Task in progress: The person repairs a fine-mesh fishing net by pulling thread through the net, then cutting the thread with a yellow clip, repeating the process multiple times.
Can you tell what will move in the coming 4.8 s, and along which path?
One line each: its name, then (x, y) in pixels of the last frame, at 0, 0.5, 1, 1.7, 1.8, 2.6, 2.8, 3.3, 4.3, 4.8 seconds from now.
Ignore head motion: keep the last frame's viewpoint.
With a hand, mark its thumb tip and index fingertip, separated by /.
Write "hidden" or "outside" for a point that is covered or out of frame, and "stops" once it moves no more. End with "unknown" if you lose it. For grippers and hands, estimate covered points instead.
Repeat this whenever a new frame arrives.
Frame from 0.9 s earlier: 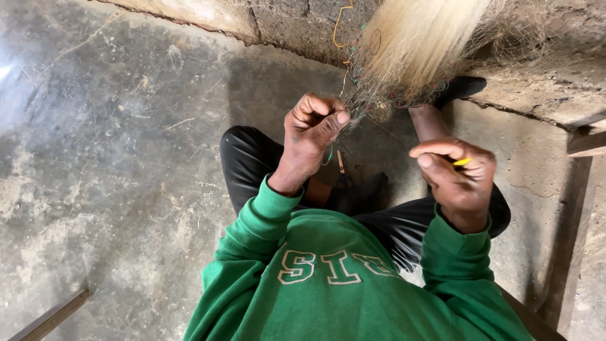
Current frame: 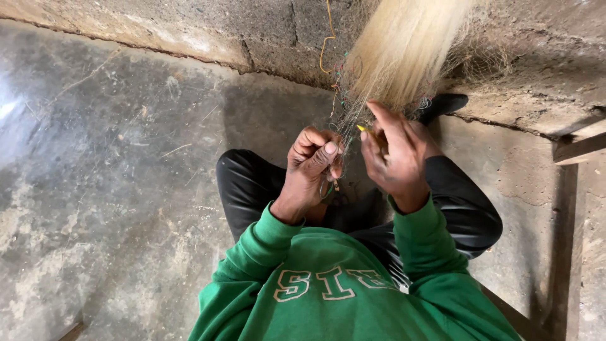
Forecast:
yellow plastic netting needle: (367, 134) (385, 127) (385, 125) (380, 177) (369, 200) (343, 138) (343, 135) (396, 154) (340, 190) (332, 200)
cream fine-mesh fishing net: (398, 59) (396, 64) (394, 66) (384, 68) (390, 67) (389, 68) (393, 68) (389, 69) (383, 76) (386, 72)
left hand: (333, 144)/(322, 147) (332, 141)/(322, 144) (354, 157)/(350, 157) (340, 146)/(328, 146) (349, 148)/(332, 144) (319, 134)/(335, 148) (321, 124)/(344, 146) (310, 130)/(313, 147) (314, 138)/(322, 152) (343, 140)/(330, 146)
right hand: (368, 127)/(367, 106) (382, 121)/(386, 117) (376, 125)/(381, 119) (365, 184)/(365, 174) (350, 208)/(349, 185) (343, 135)/(343, 134) (342, 137)/(344, 128) (382, 153)/(381, 143) (336, 182)/(324, 179) (322, 208)/(316, 176)

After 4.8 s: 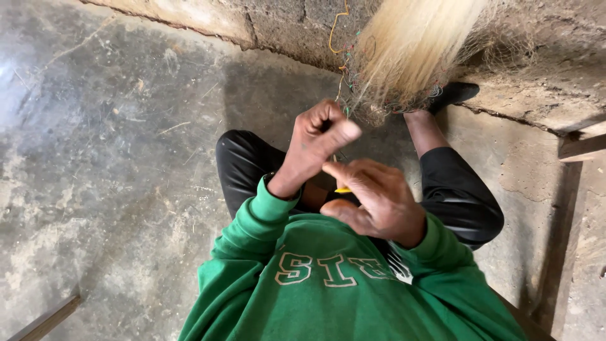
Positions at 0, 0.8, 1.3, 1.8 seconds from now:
yellow plastic netting needle: (344, 190) (351, 134) (356, 101) (527, 125)
left hand: (356, 127)/(341, 132) (315, 91)/(347, 123) (322, 90)/(352, 126) (347, 108)/(336, 126)
right hand: (333, 199)/(328, 164) (366, 108)/(349, 90) (360, 102)/(350, 92) (597, 138)/(579, 113)

